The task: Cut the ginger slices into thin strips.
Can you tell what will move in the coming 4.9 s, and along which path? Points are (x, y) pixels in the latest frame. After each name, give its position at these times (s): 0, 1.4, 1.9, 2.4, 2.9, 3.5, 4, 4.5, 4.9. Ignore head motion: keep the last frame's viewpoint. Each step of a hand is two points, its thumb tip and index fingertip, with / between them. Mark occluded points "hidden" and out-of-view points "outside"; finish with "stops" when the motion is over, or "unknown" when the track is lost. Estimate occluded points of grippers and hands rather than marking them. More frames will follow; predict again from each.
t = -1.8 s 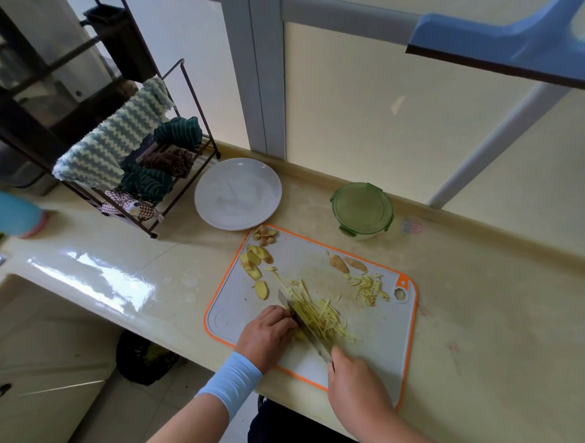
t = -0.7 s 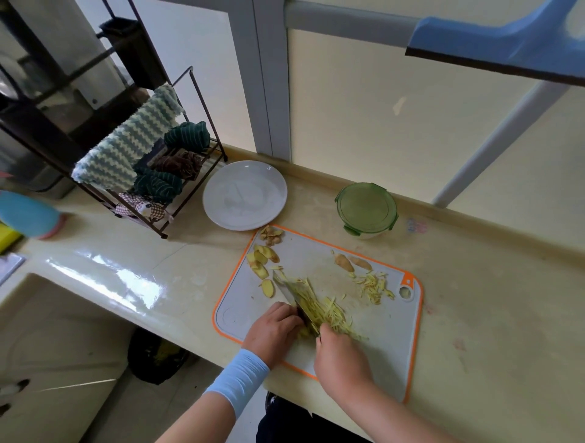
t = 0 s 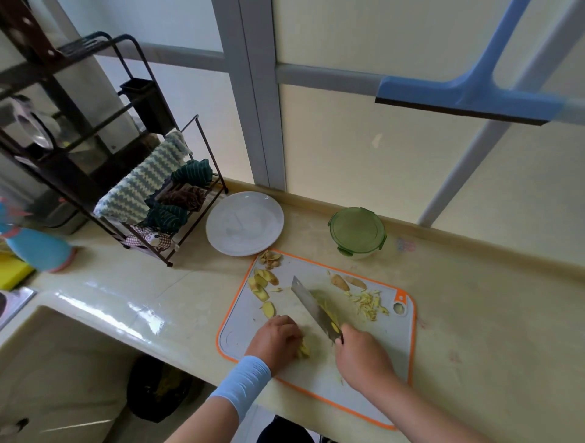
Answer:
kitchen knife: (318, 311) (304, 296) (303, 324) (308, 329) (294, 319) (297, 316) (299, 322) (303, 326) (293, 316)
stack of ginger slices: (303, 349) (288, 343) (306, 350) stops
left hand: (298, 336)/(302, 337) (282, 312)/(286, 310) (298, 346)/(305, 342) (298, 353)/(303, 345) (294, 346)/(304, 344) (295, 345)/(303, 343) (294, 344)/(302, 342) (293, 354)/(302, 343) (293, 346)/(301, 342)
right hand: (338, 335)/(344, 344) (322, 316)/(329, 328) (320, 352)/(323, 353) (323, 359)/(324, 361) (313, 344)/(314, 345) (311, 341)/(312, 344) (317, 350)/(317, 352) (320, 355)/(322, 360) (309, 339)/(313, 346)

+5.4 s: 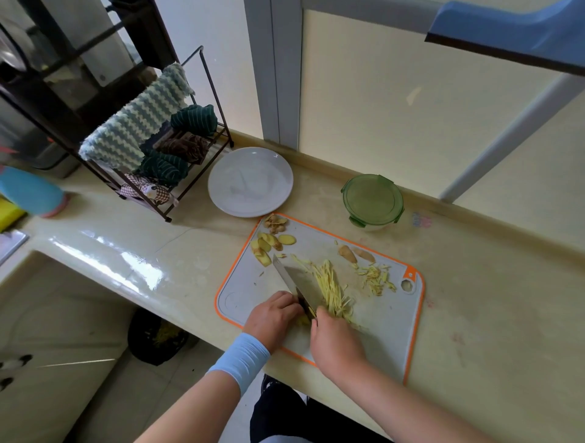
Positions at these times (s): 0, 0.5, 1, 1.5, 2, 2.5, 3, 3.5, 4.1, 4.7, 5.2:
kitchen knife: (297, 289) (303, 295) (305, 298) (290, 285) (299, 294) (305, 303) (291, 286) (301, 301) (307, 309) (301, 301) (284, 285)
right hand: (314, 316)/(317, 322) (320, 325)/(324, 333) (324, 329)/(329, 337) (311, 312)/(312, 314) (318, 322)/(321, 329) (324, 330)/(329, 338) (312, 312)/(315, 318) (321, 328)/(325, 334) (327, 336)/(333, 343) (322, 328)/(327, 335) (308, 310)/(309, 315)

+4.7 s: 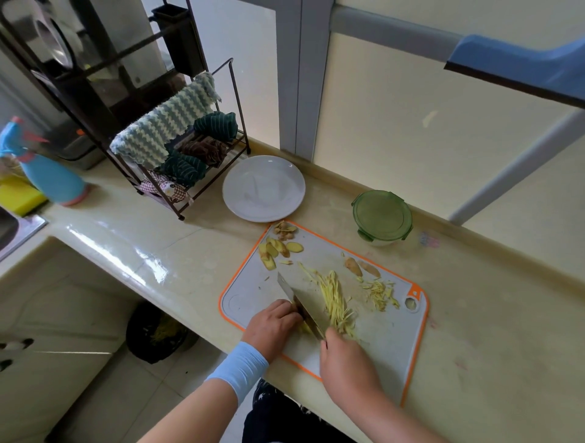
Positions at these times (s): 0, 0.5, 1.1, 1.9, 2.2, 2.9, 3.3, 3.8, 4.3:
kitchen knife: (304, 308) (289, 291) (286, 289) (293, 296) (305, 313) (299, 305) (286, 288) (296, 305) (299, 305)
right hand: (323, 337)/(328, 345) (310, 318)/(312, 323) (308, 316)/(310, 322) (313, 322)/(316, 329) (321, 342)/(326, 349) (317, 330)/(322, 338) (305, 313)/(308, 321) (314, 333)/(316, 339) (318, 335)/(322, 342)

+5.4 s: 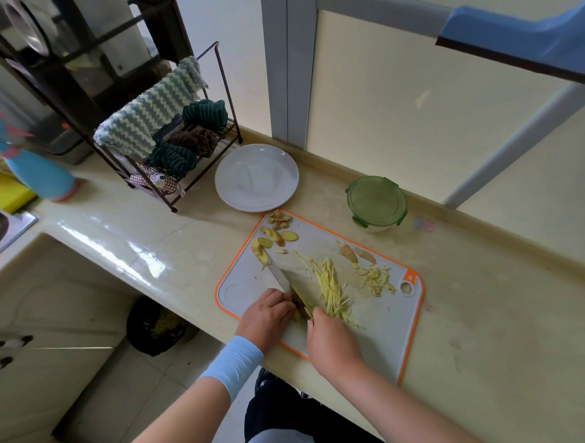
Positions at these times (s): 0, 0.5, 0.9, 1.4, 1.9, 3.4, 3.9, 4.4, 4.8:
kitchen knife: (289, 289) (294, 301) (294, 303) (295, 303) (286, 294) (290, 301) (281, 288) stops
stack of ginger slices: (298, 314) (297, 313) (297, 313) (298, 313) (298, 313) (296, 313) (295, 305) (296, 305) (292, 300)
right hand: (310, 316)/(314, 324) (319, 328)/(322, 335) (323, 337)/(319, 330) (324, 337)/(322, 339) (312, 322)/(313, 327) (314, 330)/(317, 336) (303, 316)/(303, 319) (305, 315)/(305, 321) (298, 310)/(302, 310)

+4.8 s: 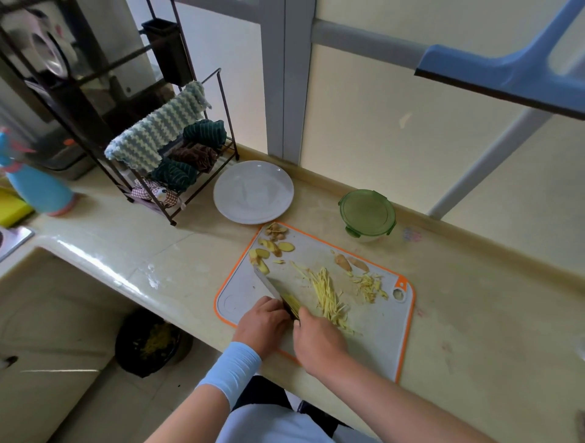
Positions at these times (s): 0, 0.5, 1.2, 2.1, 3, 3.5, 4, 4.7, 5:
kitchen knife: (278, 295) (275, 291) (275, 290) (282, 298) (292, 309) (281, 298) (287, 306) (286, 307) (273, 295)
right hand: (297, 316)/(300, 317) (298, 316)/(297, 314) (295, 314)/(295, 317) (306, 321)/(304, 323) (315, 337)/(317, 341) (304, 323)/(301, 322) (315, 332)/(310, 331) (312, 334)/(308, 335) (300, 323)/(297, 318)

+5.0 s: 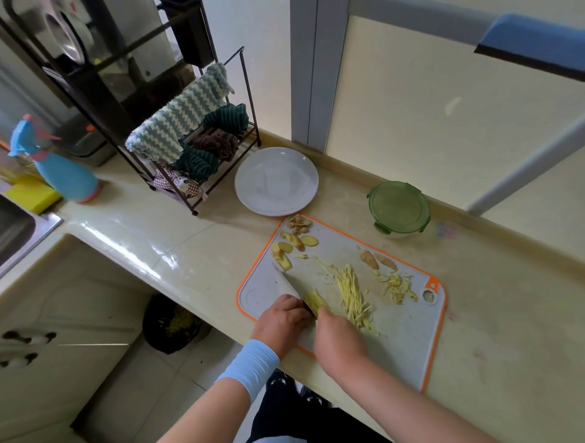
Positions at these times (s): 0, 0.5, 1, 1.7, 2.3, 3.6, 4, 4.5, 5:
kitchen knife: (296, 292) (308, 303) (310, 303) (305, 299) (290, 286) (292, 286) (299, 294) (294, 287) (288, 284)
right hand: (323, 323)/(321, 317) (331, 334)/(328, 329) (331, 330)/(332, 334) (328, 326)/(330, 330) (312, 314)/(313, 312) (315, 318)/(317, 317) (322, 325)/(324, 324) (320, 318)/(319, 319) (310, 312)/(311, 309)

